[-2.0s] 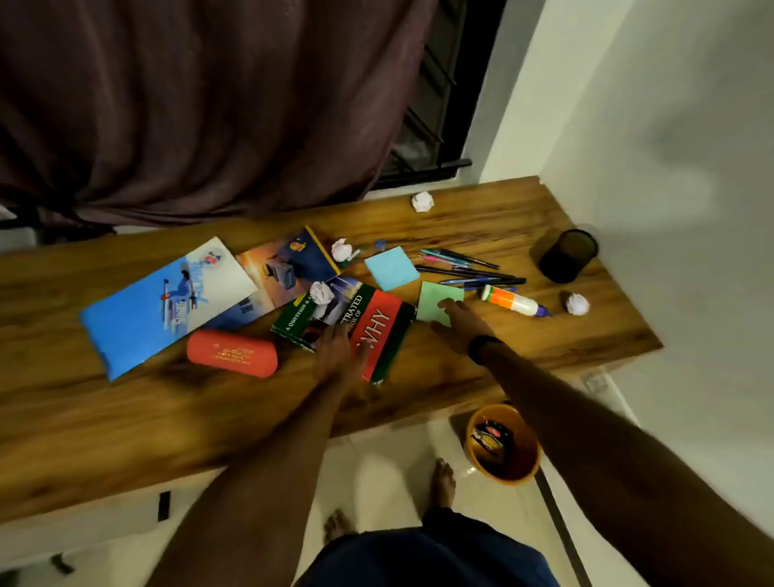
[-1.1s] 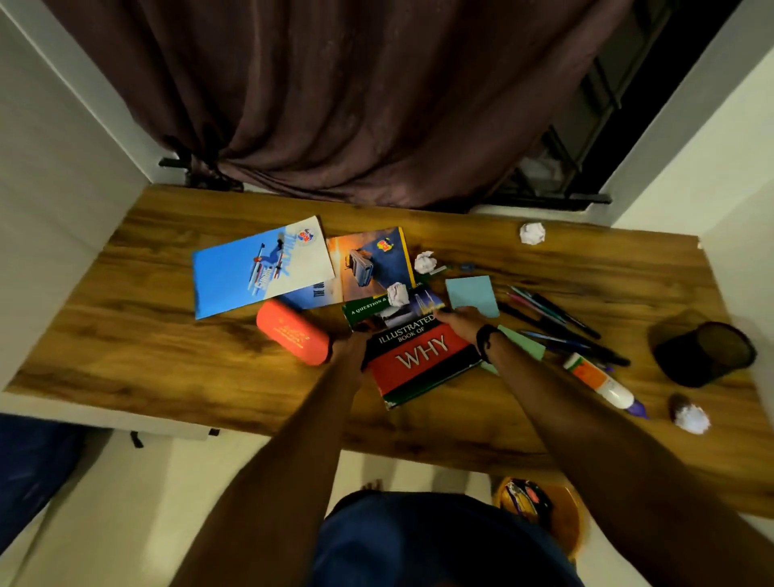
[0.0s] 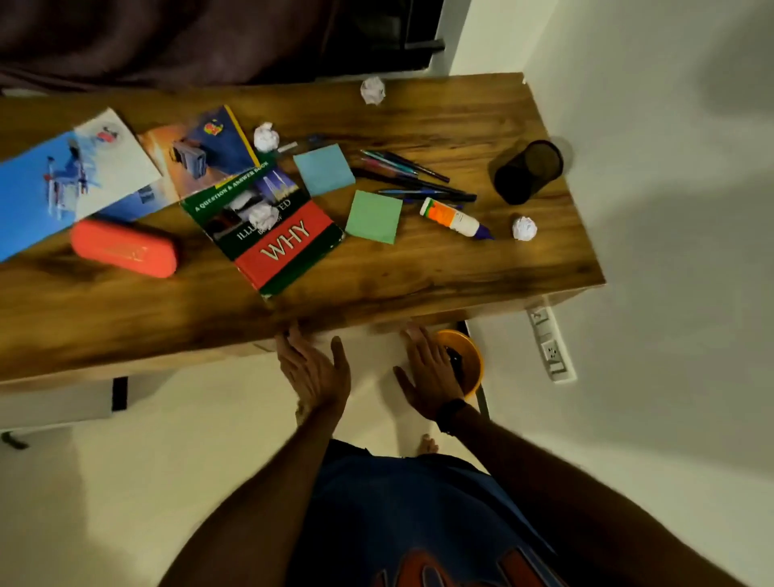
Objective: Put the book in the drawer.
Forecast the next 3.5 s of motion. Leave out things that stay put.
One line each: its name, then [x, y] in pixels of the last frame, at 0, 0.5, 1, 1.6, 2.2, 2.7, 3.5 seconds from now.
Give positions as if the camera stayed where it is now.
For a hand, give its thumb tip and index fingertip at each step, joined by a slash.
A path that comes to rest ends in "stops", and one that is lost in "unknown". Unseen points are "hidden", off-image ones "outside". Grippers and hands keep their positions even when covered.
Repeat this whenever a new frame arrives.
wooden desk drawer: hidden [442, 318] [423, 319] [425, 346] [440, 363] [454, 388] [437, 391]
left hand: [332, 340]/[290, 329] [361, 329]/[383, 337] [345, 328]/[376, 315] [335, 392]/[367, 372] [369, 401]/[352, 399] [379, 439]/[358, 443] [267, 269]/[235, 261]
right hand: [396, 368]/[403, 331] [461, 319]/[435, 335] [468, 313]/[428, 312] [474, 366]/[442, 368] [397, 403]/[403, 390] [406, 437]/[411, 427] [302, 262]/[316, 228]

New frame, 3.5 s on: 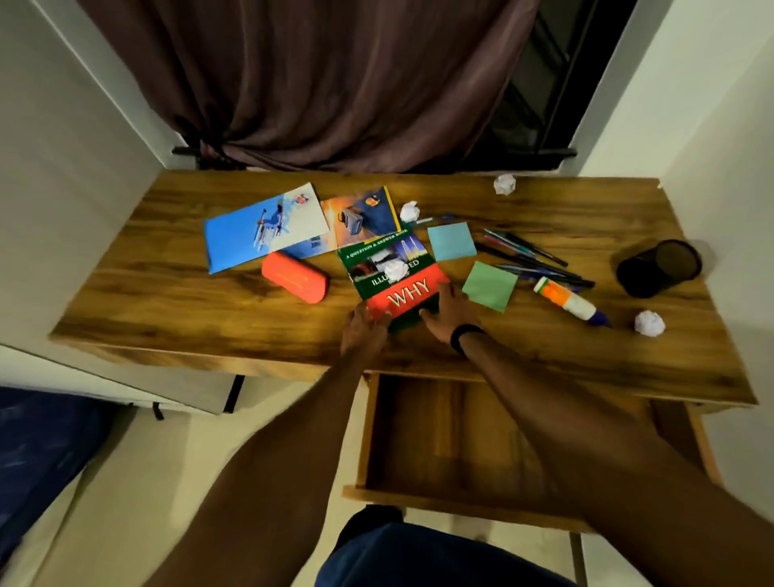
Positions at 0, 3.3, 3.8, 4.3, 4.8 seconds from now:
green and red WHY book: [395, 278] [424, 432] [426, 436] [422, 445] [422, 445]
blue and white skiing notebook: [266, 228] [266, 228] [266, 228] [266, 228] [283, 232]
left hand: [393, 310]/[368, 300] [372, 491]/[365, 467] [382, 501]/[352, 440] [311, 360]/[288, 317] [226, 253]/[205, 248]
right hand: [421, 311]/[438, 286] [450, 469]/[476, 437] [416, 486]/[418, 427] [327, 342]/[333, 305] [278, 229]/[302, 216]

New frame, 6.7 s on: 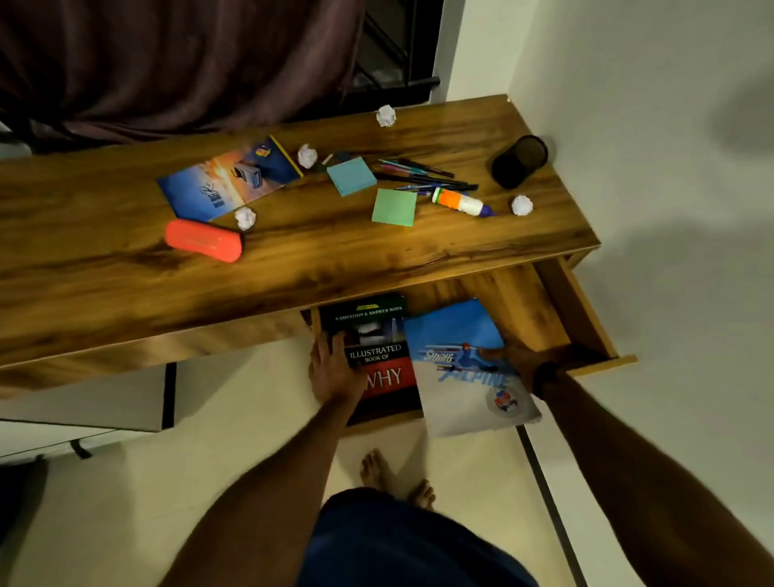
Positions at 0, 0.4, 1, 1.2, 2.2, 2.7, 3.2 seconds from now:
blue and white skiing notebook: [468, 367] [464, 331] [444, 337] [440, 338] [454, 344] stops
notebook with car cover: [232, 179] [232, 179] [232, 179] [232, 179] [232, 179] [238, 192] [240, 194]
left hand: [366, 365]/[344, 338] [382, 387]/[355, 348] [412, 392]/[388, 366] [409, 392]/[385, 367] [307, 249]/[293, 234] [191, 193]/[180, 202] [202, 194]/[167, 203]
right hand: [480, 357]/[477, 336] [462, 313]/[479, 301] [456, 360]/[440, 327] [436, 364]/[421, 326] [336, 243]/[327, 226] [257, 168]/[269, 153] [254, 148]/[269, 141]

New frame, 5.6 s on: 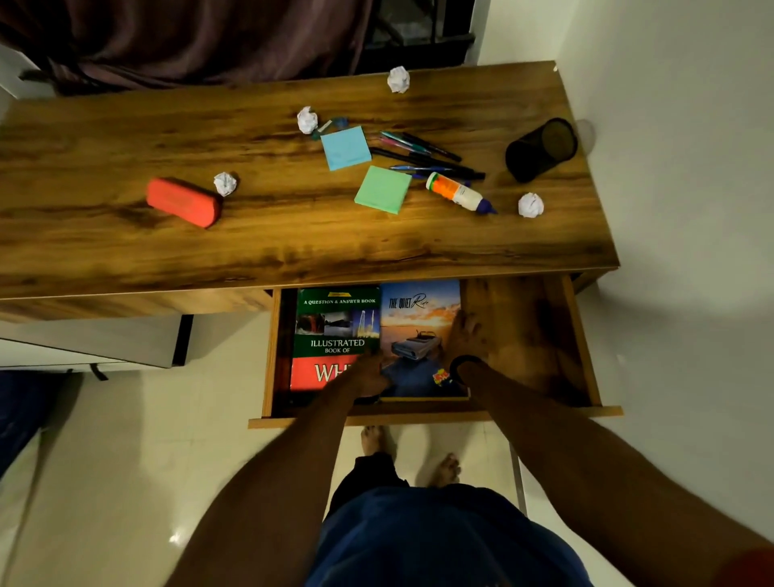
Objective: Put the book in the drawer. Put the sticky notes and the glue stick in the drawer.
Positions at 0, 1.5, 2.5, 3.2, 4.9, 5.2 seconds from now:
green sticky note pad: [383, 189] [383, 189] [330, 195] [327, 202] hidden hidden
blue sticky note pad: [346, 148] [346, 148] [343, 144] [352, 132] [536, 350] [546, 351]
left hand: [393, 383]/[393, 358] [312, 227]/[300, 198] [313, 177]/[308, 187] [305, 191]/[303, 198] [471, 381]/[467, 376] [474, 390]/[473, 381]
right hand: [437, 355]/[465, 315] [367, 204]/[395, 174] [339, 133]/[364, 136] [345, 132]/[362, 124] [499, 372]/[482, 345] [511, 374]/[500, 343]

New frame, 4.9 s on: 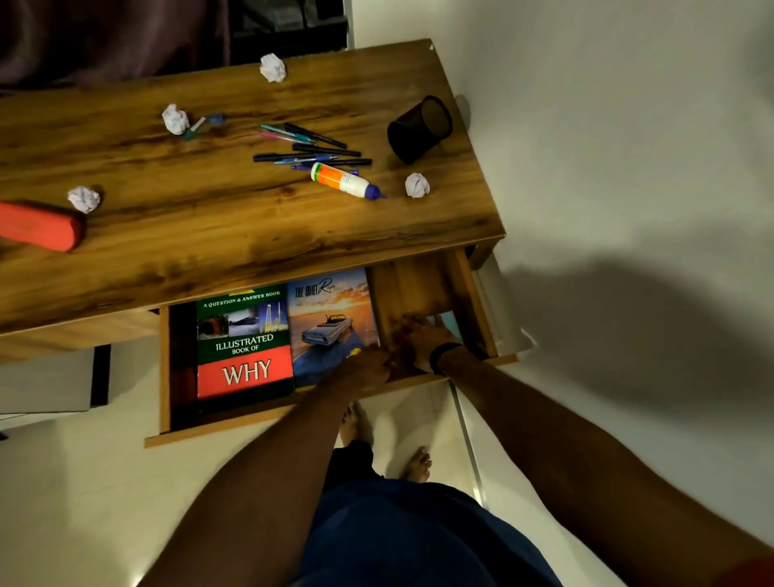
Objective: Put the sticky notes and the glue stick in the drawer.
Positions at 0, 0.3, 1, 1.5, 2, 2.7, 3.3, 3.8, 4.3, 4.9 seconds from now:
white and orange glue bottle: [346, 182] [346, 182] [346, 182] [346, 182] [344, 182] [411, 316] [410, 338] stops
left hand: [384, 368]/[383, 363] [386, 376]/[386, 367] [399, 326]/[388, 312] [351, 248]/[328, 220] [346, 251]/[324, 219] [371, 322]/[354, 277] [362, 340]/[345, 303] [305, 264]/[280, 223] [273, 252]/[245, 228] [213, 180]/[185, 158]
right hand: [411, 354]/[394, 330] [423, 354]/[411, 325] [402, 302]/[397, 288] [357, 203]/[363, 168] [353, 192]/[365, 187] [401, 288]/[412, 284] [401, 332]/[404, 300] [326, 240]/[325, 206] [294, 238]/[286, 209] [203, 132]/[203, 99]

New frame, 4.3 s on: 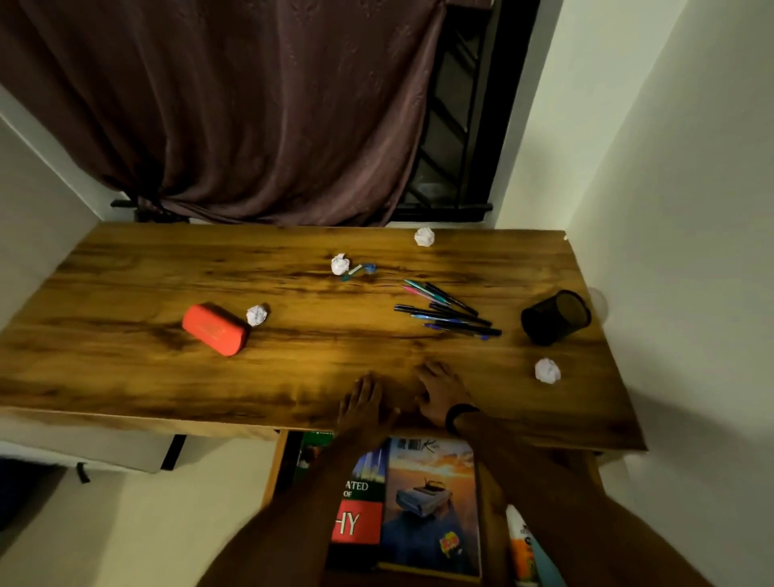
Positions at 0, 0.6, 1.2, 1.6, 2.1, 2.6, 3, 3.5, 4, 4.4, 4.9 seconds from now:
wooden desk drawer: [435, 514] [435, 514] [435, 514] [435, 514] [435, 514] [435, 514] [435, 514] [435, 514] [435, 517] [429, 530] [433, 485]
small white eraser: [354, 269] [354, 269] [361, 273] [360, 308] [439, 419] hidden hidden hidden hidden [488, 580] [488, 580]
small blue sharpener: [370, 269] [370, 269] [376, 278] [397, 298] [498, 413] hidden hidden hidden hidden hidden hidden
left hand: [399, 408]/[377, 375] [359, 323]/[341, 299] [355, 286]/[356, 264] [355, 321]/[344, 292] [436, 433]/[424, 419] [497, 520]/[493, 508] [500, 530]/[477, 534] [481, 554]/[477, 548] [419, 568]/outside [344, 582]/outside [327, 501]/[391, 502]
right hand: [420, 397]/[417, 365] [364, 284]/[371, 259] [378, 280]/[375, 273] [395, 302]/[400, 296] [501, 429]/[503, 418] [504, 509]/[507, 497] [502, 511]/[503, 501] [503, 513]/[504, 500] [489, 576]/outside outside [516, 506]/[474, 501]

